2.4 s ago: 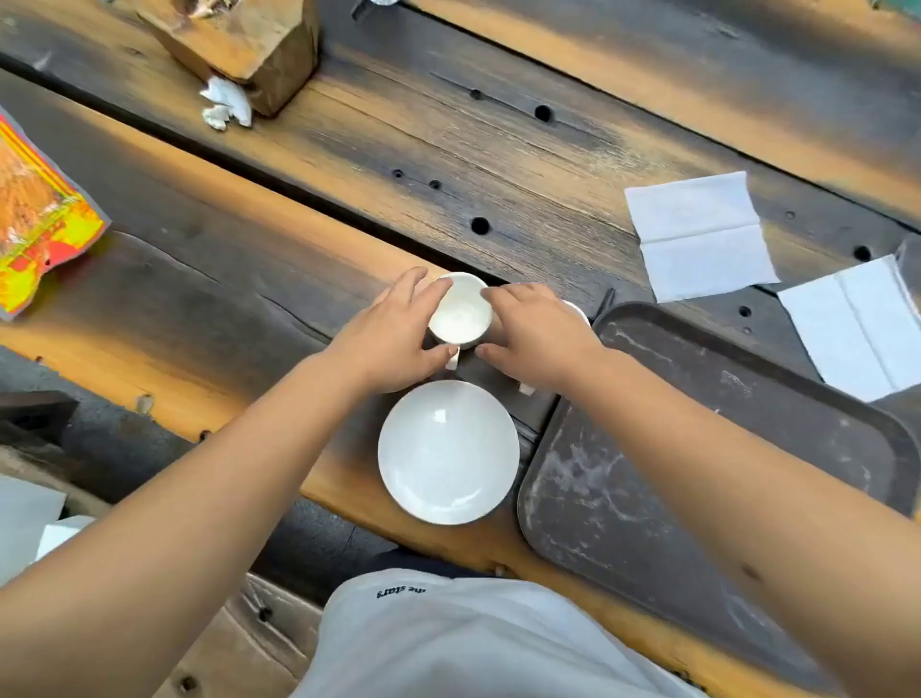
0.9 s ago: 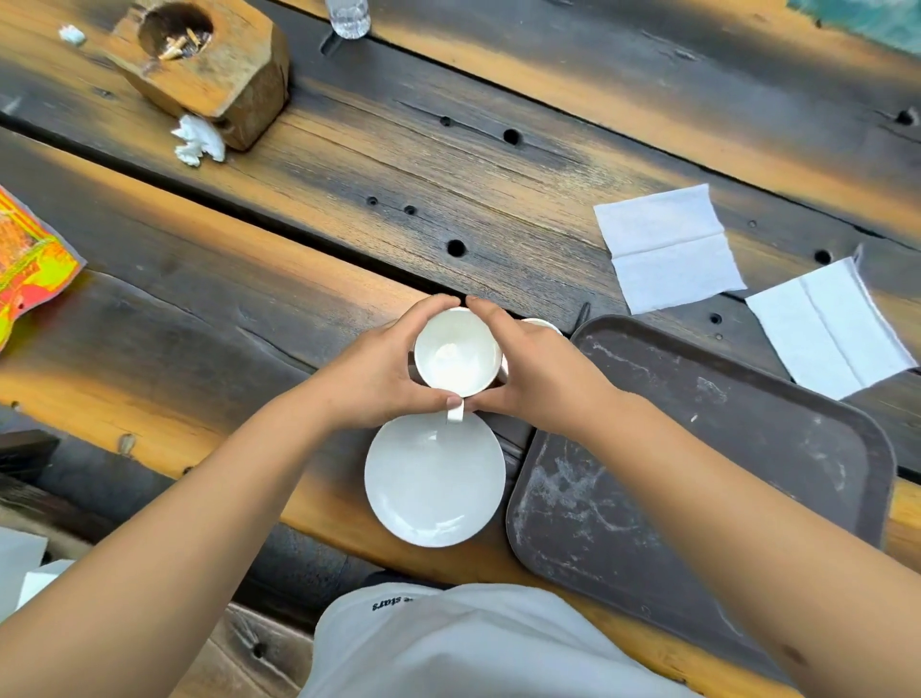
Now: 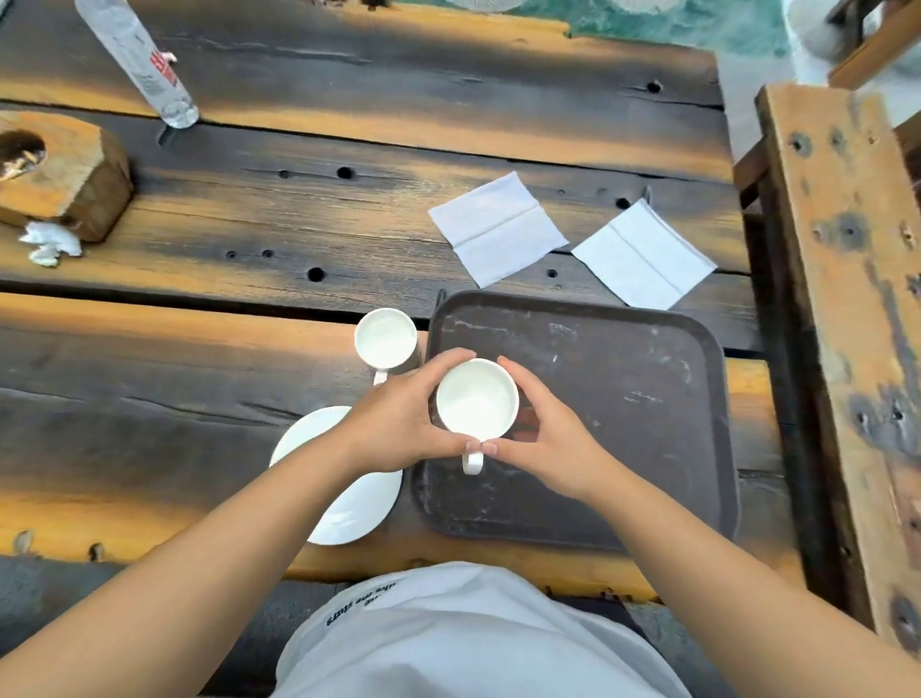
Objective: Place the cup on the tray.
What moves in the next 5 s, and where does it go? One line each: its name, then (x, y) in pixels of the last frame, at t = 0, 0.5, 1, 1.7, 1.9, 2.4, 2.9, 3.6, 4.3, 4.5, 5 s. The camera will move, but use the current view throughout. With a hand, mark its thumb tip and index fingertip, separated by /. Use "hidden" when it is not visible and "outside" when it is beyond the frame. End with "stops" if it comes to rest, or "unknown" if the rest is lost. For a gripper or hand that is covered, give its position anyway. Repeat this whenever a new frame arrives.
white mug: (476, 402) (598, 412) (681, 398) (681, 356) (676, 360) stops
left hand: (482, 445)/(474, 351) (609, 451)/(594, 355) (697, 433)/(687, 364) (698, 381)/(689, 320) (692, 386)/(683, 326) (686, 384)/(673, 323) (691, 394)/(667, 316) (593, 455)/(555, 385) (430, 416)/(411, 368) (388, 384)/(366, 328) (374, 366)/(368, 305)
right hand: (474, 445)/(493, 358) (606, 452)/(617, 378) (692, 433)/(697, 370) (691, 383)/(699, 328) (689, 385)/(696, 330) (688, 386)/(696, 329) (685, 391)/(698, 332) (603, 463)/(599, 395) (456, 439)/(455, 380) (421, 409)/(429, 356) (379, 375)/(402, 318)

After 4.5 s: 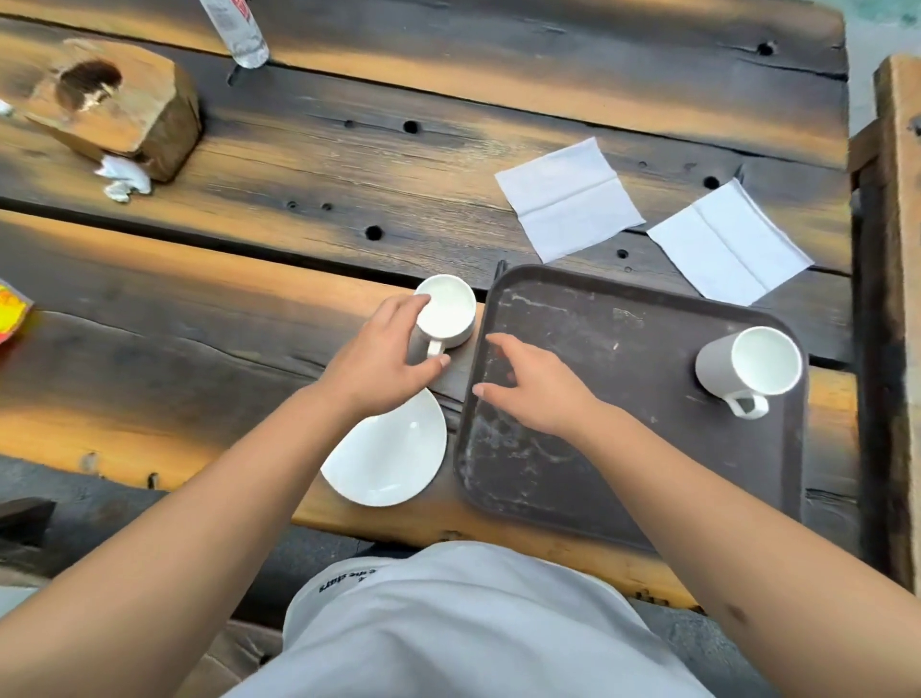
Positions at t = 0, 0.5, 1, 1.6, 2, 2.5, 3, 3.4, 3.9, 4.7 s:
white mug: (445, 309) (445, 310) (443, 310) (433, 311) (433, 314) (435, 316) (499, 342) (573, 366) (615, 348) (600, 330)
left hand: (445, 354)/(427, 294) (430, 334)/(427, 270) (437, 340)/(434, 274) (430, 339)/(423, 272) (422, 346)/(422, 280) (423, 354)/(422, 286) (495, 380)/(493, 298) (575, 404)/(576, 322) (627, 381)/(612, 310) (606, 359)/(603, 293)
right hand: (475, 384)/(486, 330) (434, 344)/(461, 288) (427, 337)/(450, 281) (425, 341)/(443, 278) (426, 338)/(444, 277) (426, 340)/(446, 271) (492, 375)/(520, 297) (572, 404)/(600, 336) (621, 381)/(644, 318) (611, 356)/(629, 297)

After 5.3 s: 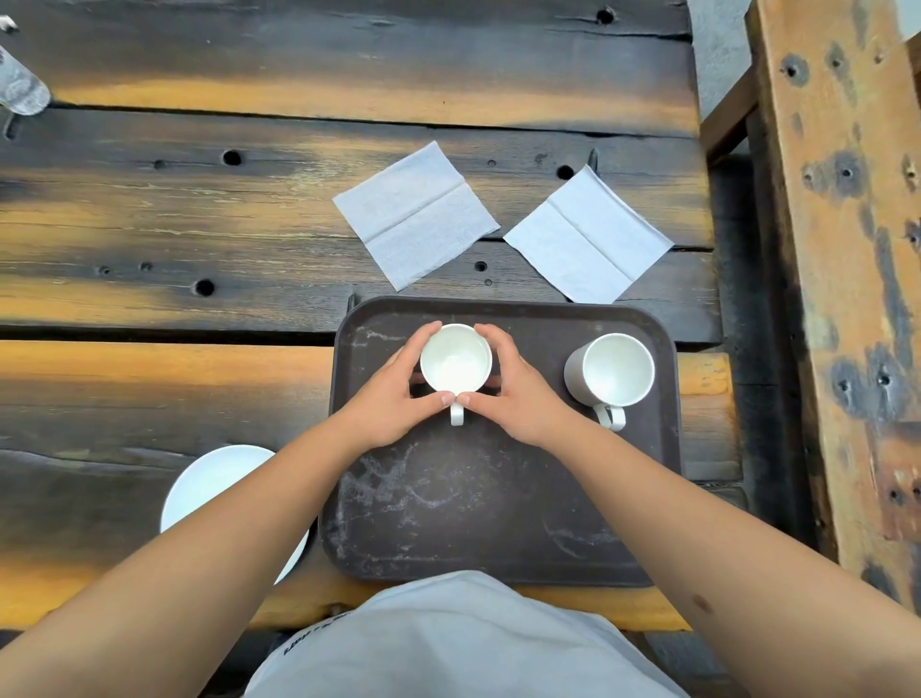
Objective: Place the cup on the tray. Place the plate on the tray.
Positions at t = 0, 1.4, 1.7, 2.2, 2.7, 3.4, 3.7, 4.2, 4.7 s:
white plate: (230, 504) (230, 504) (230, 504) (229, 526) (233, 524) (230, 521) (230, 519) (271, 521) (381, 522)
left hand: (452, 393)/(441, 321) (303, 585)/(275, 500) (249, 586)/(227, 517) (186, 581)/(167, 523) (174, 541)/(171, 490) (157, 539)/(166, 491) (159, 539)/(165, 504) (200, 534)/(210, 494) (315, 534)/(330, 481)
right hand: (455, 397)/(470, 327) (358, 614)/(347, 489) (313, 588)/(306, 508) (272, 559)/(280, 490) (260, 535)/(264, 470) (270, 504)/(274, 452) (299, 502)/(279, 482) (334, 520)/(320, 478) (446, 532)/(431, 492)

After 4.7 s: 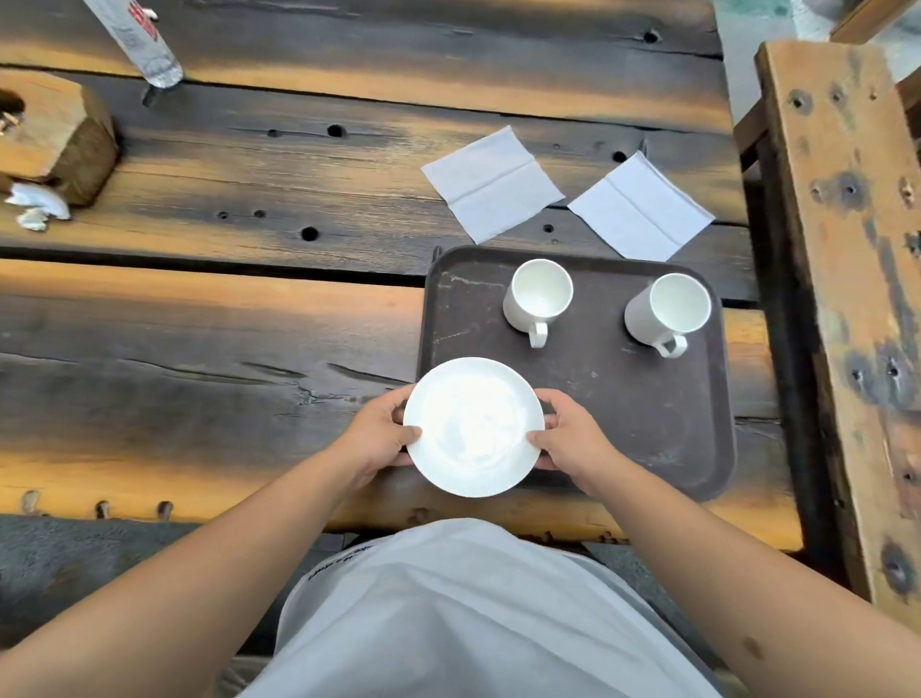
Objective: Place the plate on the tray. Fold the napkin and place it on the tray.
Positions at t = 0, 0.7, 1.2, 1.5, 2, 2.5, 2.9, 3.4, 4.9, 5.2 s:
white plate: (473, 426) (534, 410) stops
left hand: (417, 432)/(429, 389) (482, 415)/(496, 377) (481, 405)/(487, 368) (483, 405)/(485, 366) (495, 410)/(467, 374) (529, 427)/(503, 355) (561, 400)/(517, 325) (535, 291)/(496, 235) (458, 214)/(448, 179) (443, 209)/(448, 176)
right hand: (531, 435)/(521, 398) (593, 414)/(587, 382) (592, 403)/(581, 375) (587, 402)/(588, 376) (594, 410)/(590, 375) (564, 438)/(576, 359) (564, 416)/(578, 334) (563, 307)/(582, 244) (503, 208)/(509, 176) (514, 181)/(517, 161)

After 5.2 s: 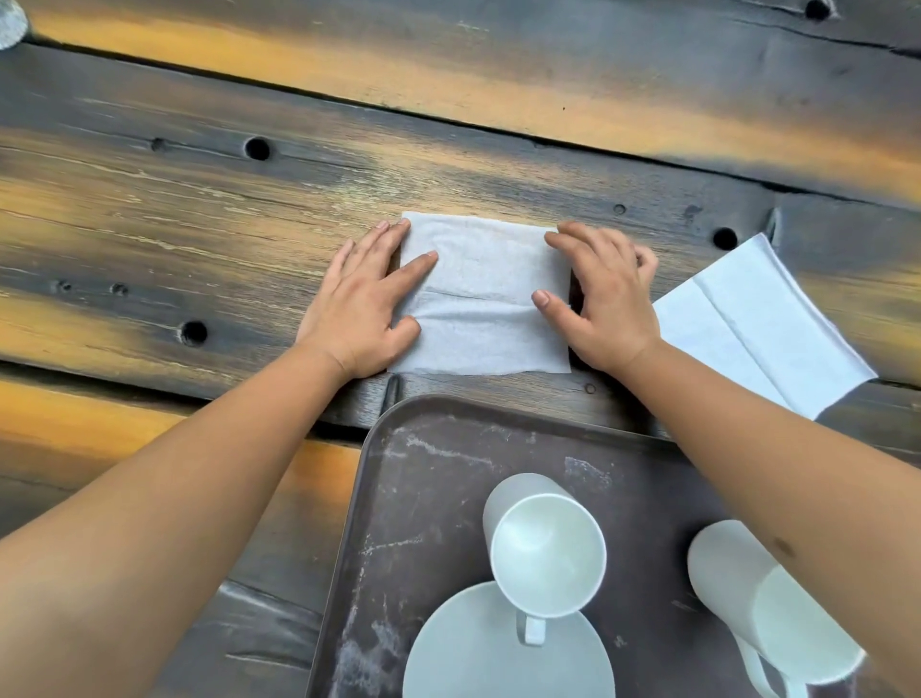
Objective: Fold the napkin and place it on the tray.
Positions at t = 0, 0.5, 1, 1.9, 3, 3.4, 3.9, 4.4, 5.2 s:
white paper napkin: (484, 295) (480, 299) (480, 300) (463, 327) (481, 335) (493, 348) (559, 437) outside outside
left hand: (412, 315)/(431, 250) (432, 317)/(430, 250) (434, 316)/(428, 251) (382, 254)/(382, 227) (419, 294)/(414, 291) (417, 322)/(412, 319) (422, 448)/(420, 448) outside outside
right hand: (536, 287)/(548, 240) (527, 272)/(545, 219) (521, 252)/(525, 231) (519, 326)/(508, 323) (546, 305)/(549, 306) (570, 331)/(562, 326) (698, 471)/(700, 488) outside outside

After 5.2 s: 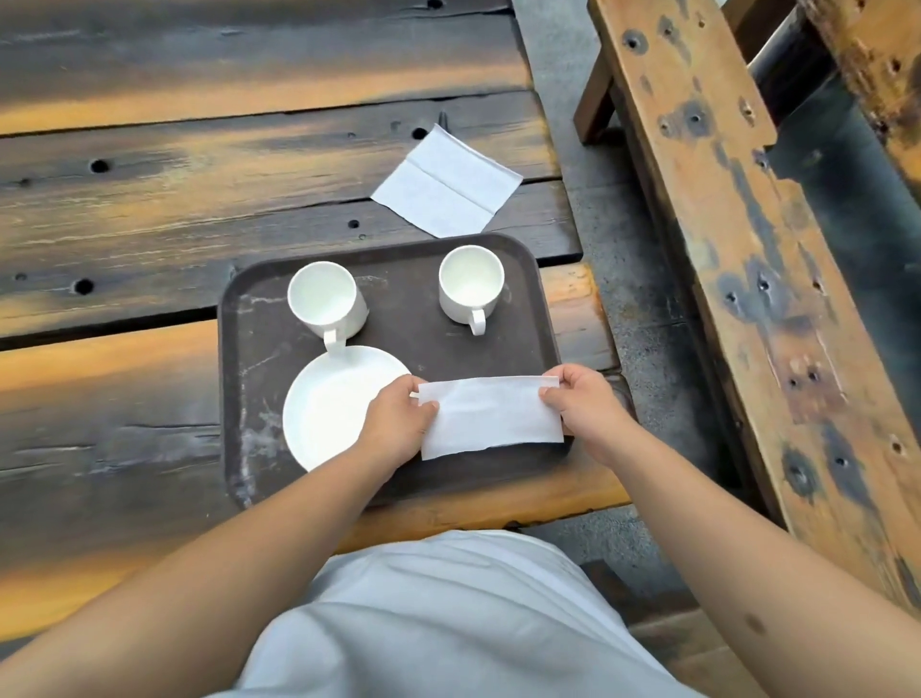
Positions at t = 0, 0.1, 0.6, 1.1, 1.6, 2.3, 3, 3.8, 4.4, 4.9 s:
left hand: (431, 402)/(433, 397) (430, 401)/(434, 394) (420, 413)/(419, 386) (453, 463)/(468, 416) (438, 458)/(459, 412) (450, 408)/(456, 344) (422, 249)/(419, 194) (412, 206)/(419, 175) (409, 201)/(411, 173) (411, 208)/(421, 184)
right hand: (546, 395)/(539, 391) (543, 388)/(536, 385) (535, 381)/(532, 375) (522, 439)/(517, 408) (519, 447)/(507, 410) (505, 364)/(504, 326) (441, 239)/(462, 205) (458, 203)/(470, 171) (461, 182)/(469, 151) (461, 175)/(472, 142)

